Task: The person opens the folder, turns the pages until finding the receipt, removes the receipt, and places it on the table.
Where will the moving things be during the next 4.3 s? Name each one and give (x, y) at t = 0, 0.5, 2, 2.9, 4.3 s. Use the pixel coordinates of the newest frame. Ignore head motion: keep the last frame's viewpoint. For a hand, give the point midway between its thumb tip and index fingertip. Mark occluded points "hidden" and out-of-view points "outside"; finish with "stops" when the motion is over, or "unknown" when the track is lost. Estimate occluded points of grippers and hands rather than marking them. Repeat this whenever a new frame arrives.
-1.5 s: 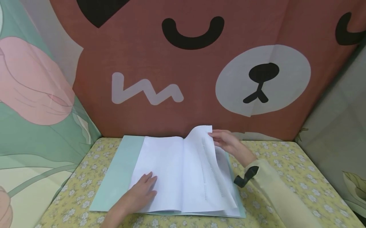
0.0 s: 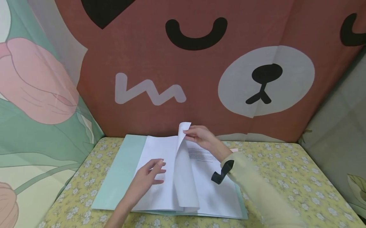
white printed page: (183, 170) (176, 171) (169, 174) (169, 173) (167, 171)
left hand: (166, 162) (166, 164) (146, 176) (148, 182) (157, 185)
right hand: (187, 129) (177, 131) (221, 140) (220, 150) (218, 146)

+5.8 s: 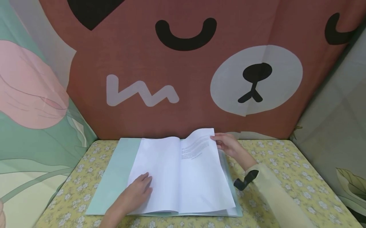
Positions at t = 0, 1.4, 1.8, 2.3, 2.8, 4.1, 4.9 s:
white printed page: (204, 171) (183, 163) (172, 170) (166, 172) (163, 171) (158, 174) (157, 175)
left hand: (153, 184) (157, 178) (160, 167) (159, 164) (150, 168) (135, 181) (138, 191)
right hand: (212, 136) (194, 128) (188, 127) (178, 128) (174, 130) (211, 139) (220, 149)

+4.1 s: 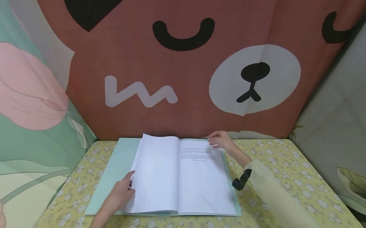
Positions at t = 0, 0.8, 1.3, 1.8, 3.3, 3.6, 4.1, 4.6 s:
white printed page: (205, 177) (205, 177) (205, 177) (205, 177) (203, 172) (203, 170) (197, 168) (187, 166)
left hand: (135, 181) (137, 191) (138, 193) (138, 188) (150, 189) (150, 188) (157, 182) (161, 166)
right hand: (210, 138) (219, 148) (216, 151) (216, 150) (216, 140) (212, 138) (206, 133) (198, 130)

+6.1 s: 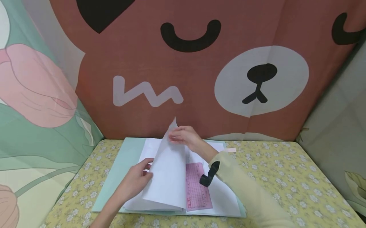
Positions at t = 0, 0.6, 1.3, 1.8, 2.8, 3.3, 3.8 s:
white printed page: (169, 171) (161, 172) stops
pink paper receipt: (196, 186) (196, 186) (196, 186) (195, 186) (194, 179) (224, 166) (250, 165)
left hand: (155, 167) (142, 176) (138, 181) (139, 183) (159, 182) (161, 185) unknown
right hand: (172, 133) (194, 145) (209, 158) (204, 165) (202, 162) (230, 150) (258, 149)

